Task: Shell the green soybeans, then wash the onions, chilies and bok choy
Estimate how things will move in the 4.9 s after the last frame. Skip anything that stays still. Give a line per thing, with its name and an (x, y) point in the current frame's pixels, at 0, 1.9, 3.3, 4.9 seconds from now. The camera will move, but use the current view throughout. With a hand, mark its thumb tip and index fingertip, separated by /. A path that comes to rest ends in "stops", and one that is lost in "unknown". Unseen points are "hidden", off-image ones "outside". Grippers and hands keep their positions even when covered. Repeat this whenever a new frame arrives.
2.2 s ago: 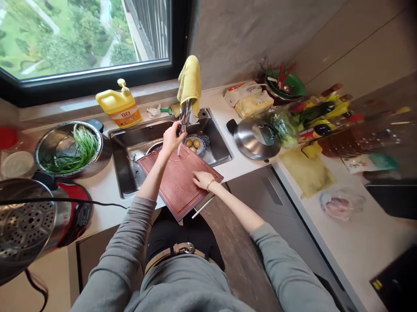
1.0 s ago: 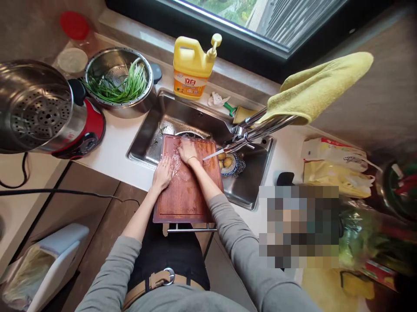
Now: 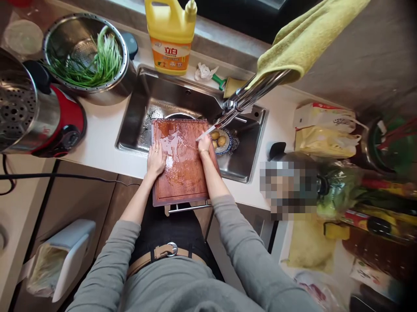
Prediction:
left hand: (166, 151)/(162, 142) (159, 148)/(162, 141) (178, 177)/(181, 160) (156, 126)/(155, 123)

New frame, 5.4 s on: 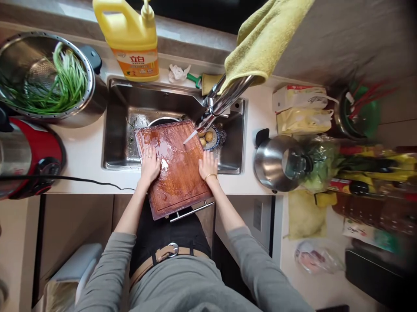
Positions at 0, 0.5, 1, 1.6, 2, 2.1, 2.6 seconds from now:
left hand: (159, 155)/(154, 147) (155, 157)/(153, 146) (150, 157)/(152, 147) (153, 158)/(154, 148) (155, 158)/(156, 148) (156, 158)/(156, 149) (161, 159)/(158, 149)
right hand: (193, 164)/(197, 155) (187, 151)/(192, 143) (174, 143)/(176, 133) (175, 145)/(173, 136) (172, 171)/(169, 160) (175, 172)/(171, 162) (178, 149)/(177, 140)

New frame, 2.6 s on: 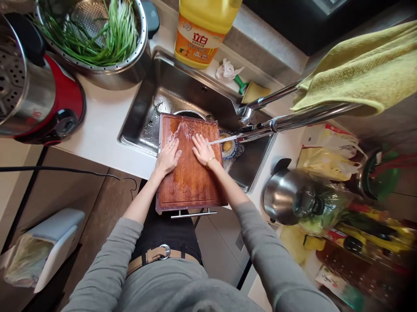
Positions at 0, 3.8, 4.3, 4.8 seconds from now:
reddish wooden cutting board: (190, 163) outside outside outside

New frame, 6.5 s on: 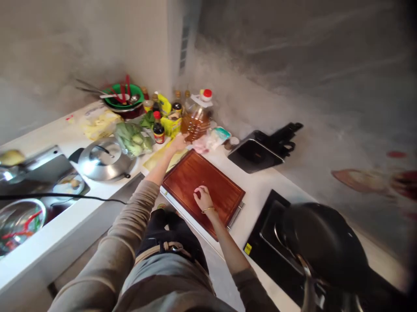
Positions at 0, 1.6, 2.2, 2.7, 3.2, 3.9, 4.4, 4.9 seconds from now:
bunch of red and green chilies: (25, 229) (36, 222) (50, 219) (11, 220) outside (193, 168) (201, 164) (201, 164)
right hand: (196, 193)/(194, 191) (44, 224)/(48, 223) (42, 219)/(47, 219) outside/(2, 225) outside/(3, 208) (184, 171)/(188, 160) (180, 161)/(180, 156) (122, 157)/(123, 147)

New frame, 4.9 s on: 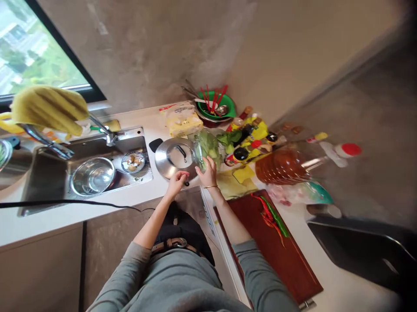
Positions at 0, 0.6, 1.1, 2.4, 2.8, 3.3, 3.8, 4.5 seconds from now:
clear plastic vegetable bag: (208, 148) (211, 145) (211, 142) (58, 192) (51, 189) (76, 182) (70, 177) (21, 211)
left hand: (188, 175)/(190, 175) (139, 167)/(142, 167) (168, 142)/(172, 142) (1, 189)/(8, 193) outside outside/(2, 199) (9, 186)/(23, 177) outside
right hand: (198, 167)/(202, 157) (188, 151)/(197, 143) (219, 134)/(217, 139) outside/(14, 192) outside (8, 168)/(13, 171) outside/(2, 168) (16, 208)/(25, 212)

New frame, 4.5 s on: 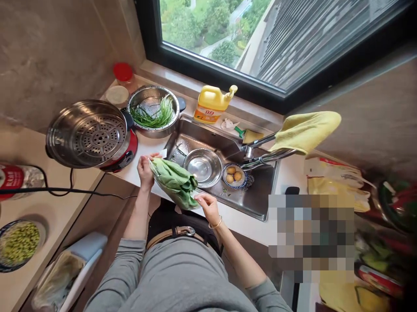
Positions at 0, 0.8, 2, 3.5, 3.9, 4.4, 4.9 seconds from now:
clear plastic vegetable bag: (173, 181) (177, 190) (178, 190) (180, 190) (178, 188) (173, 191) (138, 218)
green bok choy: hidden (173, 184) (201, 174) stops
green bok choy: hidden hidden (169, 188) (199, 163) stops
large green bok choy: hidden hidden (183, 201) (176, 201) (202, 175) (212, 164) (212, 164)
left hand: (143, 155)/(153, 160) (153, 167)/(161, 173) (156, 169)/(156, 182) (162, 169)/(162, 180) (150, 163)/(150, 176) (131, 171)/(139, 181) (109, 212)/(115, 214)
right hand: (199, 197)/(194, 199) (170, 188)/(167, 174) (171, 183)/(178, 181) (161, 185)/(162, 182) (207, 172)/(203, 166) (207, 171)/(201, 163) unknown

